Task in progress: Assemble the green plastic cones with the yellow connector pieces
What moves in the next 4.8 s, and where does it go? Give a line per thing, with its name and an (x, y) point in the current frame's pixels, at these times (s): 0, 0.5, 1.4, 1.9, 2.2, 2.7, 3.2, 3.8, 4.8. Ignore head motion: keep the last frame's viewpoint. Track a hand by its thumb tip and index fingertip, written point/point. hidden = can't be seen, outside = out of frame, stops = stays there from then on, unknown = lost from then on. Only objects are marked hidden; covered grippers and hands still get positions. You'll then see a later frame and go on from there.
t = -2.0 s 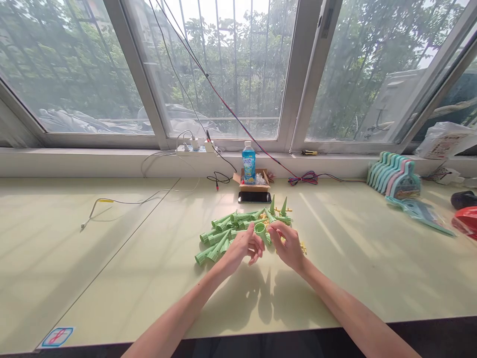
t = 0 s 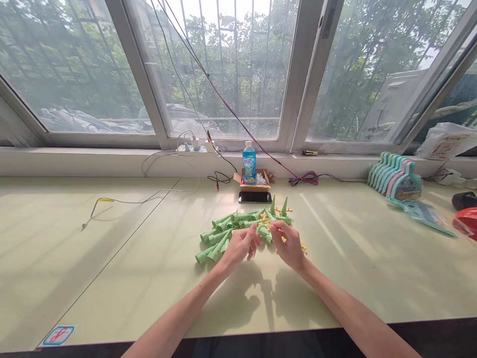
left hand: (258, 225)/(260, 246) (261, 230)/(257, 242) (265, 233)/(257, 234) (259, 226)/(265, 244) (262, 231)/(263, 240) (264, 237)/(269, 233) (263, 234)/(261, 227) (263, 229)/(262, 243) (260, 239)/(267, 230)

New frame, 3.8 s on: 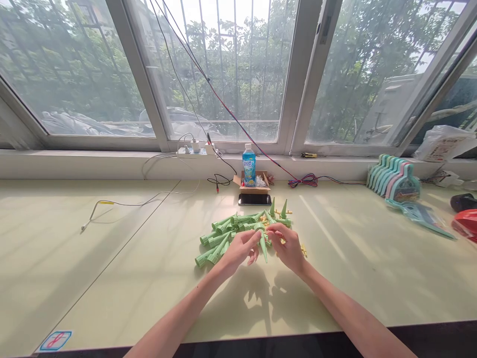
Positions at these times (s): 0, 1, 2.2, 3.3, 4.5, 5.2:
green plastic cone: (262, 242) (264, 237) (260, 232) (264, 233) (262, 237) (264, 232)
left hand: (263, 232)/(262, 246) (260, 242)/(267, 232) (263, 234)/(260, 246) (256, 227)/(259, 242) (266, 244)/(267, 238) (257, 225)/(264, 248)

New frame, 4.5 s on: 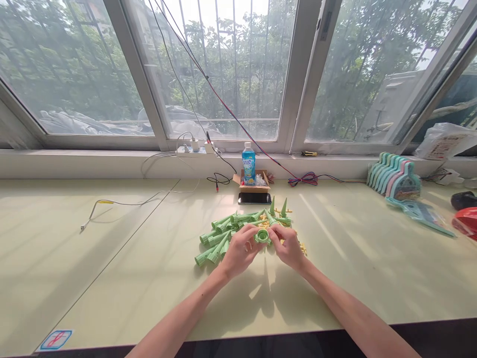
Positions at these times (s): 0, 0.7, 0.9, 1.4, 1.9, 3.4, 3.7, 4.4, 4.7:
green plastic cone: (262, 236) (264, 231) (260, 237) (260, 231) (262, 234) (265, 245) (259, 236) stops
left hand: (266, 243)/(266, 237) (256, 224)/(264, 246) (259, 226)/(265, 249) (264, 236)/(262, 245) (265, 240)/(266, 240) (268, 241)/(263, 234) (265, 241)/(264, 233) (257, 225)/(263, 246) (259, 228)/(263, 248)

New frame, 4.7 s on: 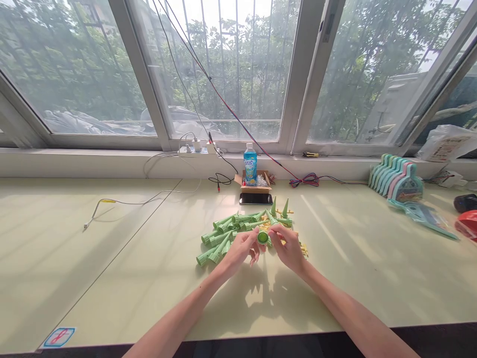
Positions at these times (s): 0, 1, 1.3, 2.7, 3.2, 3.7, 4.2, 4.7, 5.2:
left hand: (260, 228)/(264, 249) (265, 241)/(268, 234) (264, 231)/(260, 232) (267, 238)/(264, 232) (259, 227)/(265, 248) (263, 233)/(265, 245) (265, 241)/(268, 238) (264, 238)/(269, 237) (267, 238)/(262, 239)

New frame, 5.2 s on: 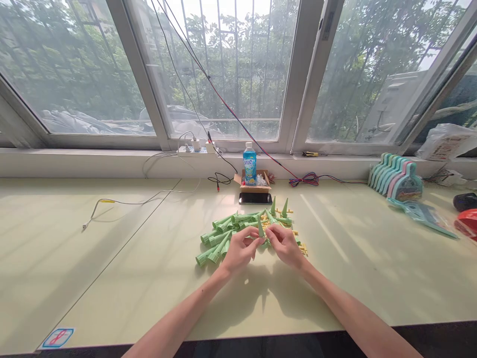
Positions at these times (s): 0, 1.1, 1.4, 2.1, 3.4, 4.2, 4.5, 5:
left hand: (266, 237)/(262, 239) (261, 242)/(267, 241) (263, 242)/(264, 243) (265, 236)/(258, 241) (266, 237)/(258, 242) (264, 231)/(264, 238) stops
right hand: (266, 231)/(268, 241) (264, 229)/(269, 240) (265, 230)/(270, 242) (266, 232)/(272, 243) (264, 232)/(271, 244) (262, 235)/(266, 240) (261, 240)/(267, 247) (260, 244)/(265, 249)

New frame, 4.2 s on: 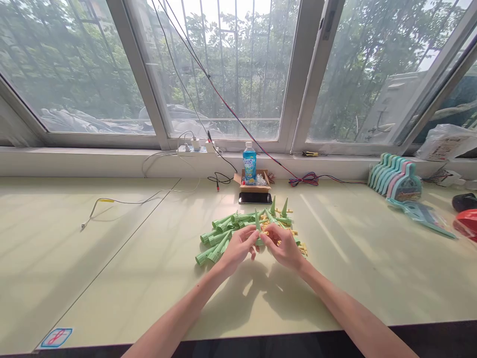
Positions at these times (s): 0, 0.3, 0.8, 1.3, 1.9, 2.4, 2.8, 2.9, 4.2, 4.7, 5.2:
green plastic cone: (259, 230) (259, 230) (260, 230) (259, 231) (260, 230) (261, 231) (259, 230) (259, 230) (262, 240) stops
left hand: (263, 230)/(263, 238) (261, 228)/(266, 240) (262, 229)/(267, 244) (264, 232)/(266, 248) (265, 232)/(270, 247) (262, 228)/(269, 246) (261, 229)/(267, 242) (261, 229)/(267, 242) (264, 245)/(261, 251) (266, 246)/(262, 246) (276, 263)/(267, 272)
right hand: (262, 235)/(265, 240) (261, 240)/(266, 246) (260, 244)/(264, 249) (261, 246)/(267, 252) (263, 247)/(266, 252) (261, 246)/(267, 250) (262, 245)/(265, 248) (262, 244)/(265, 248) (278, 220)/(276, 227) (278, 219)/(276, 225) (276, 222)/(273, 223)

